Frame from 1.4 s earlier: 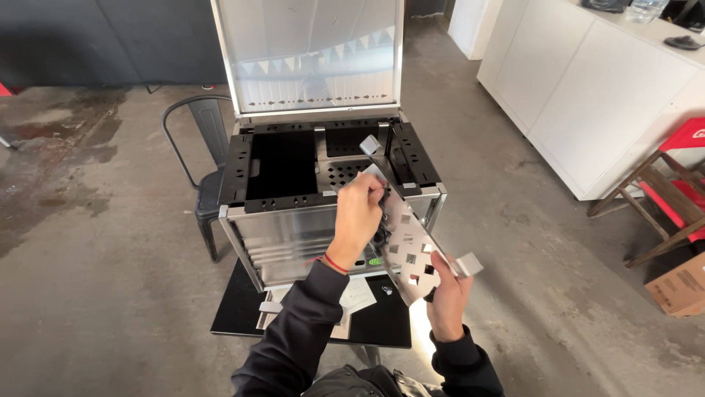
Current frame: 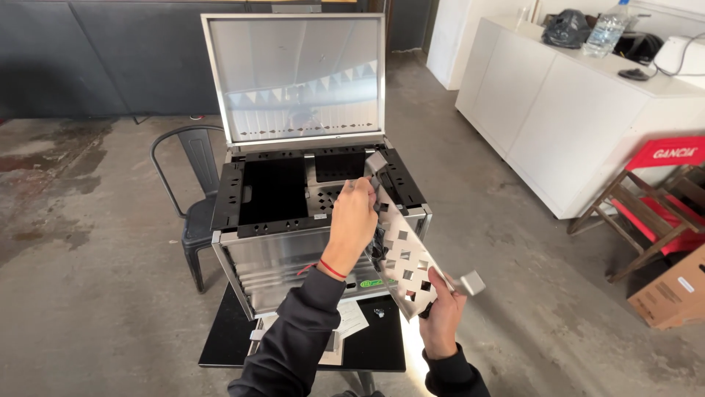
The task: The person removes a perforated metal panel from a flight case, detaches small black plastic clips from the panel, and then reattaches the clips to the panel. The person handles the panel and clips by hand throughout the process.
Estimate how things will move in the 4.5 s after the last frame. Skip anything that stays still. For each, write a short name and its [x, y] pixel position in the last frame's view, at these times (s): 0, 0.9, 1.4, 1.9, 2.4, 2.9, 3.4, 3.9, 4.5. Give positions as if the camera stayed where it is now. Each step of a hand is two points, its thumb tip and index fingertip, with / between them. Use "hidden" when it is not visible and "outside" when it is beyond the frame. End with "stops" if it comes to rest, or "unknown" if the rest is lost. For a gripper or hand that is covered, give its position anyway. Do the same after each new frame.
perforated metal panel with hooked ends: [404, 249] [412, 256] [426, 247] [407, 251] [369, 265] [379, 333] [389, 342] [442, 296] [389, 311]
left hand: [367, 195]/[368, 194] [387, 192]/[380, 192] [383, 189]/[381, 189] [380, 201]/[362, 190] [356, 196]/[362, 187] [394, 286]/[404, 260] [396, 296]/[396, 287] [336, 305]/[332, 304] [397, 324]/[386, 292]
right hand: [434, 273]/[430, 268] [438, 279]/[431, 275] [460, 274]/[465, 270] [442, 282]/[439, 278] [404, 343]/[395, 300] [387, 287]/[390, 257] [401, 314]/[378, 257] [428, 262]/[423, 250] [374, 359]/[381, 274]

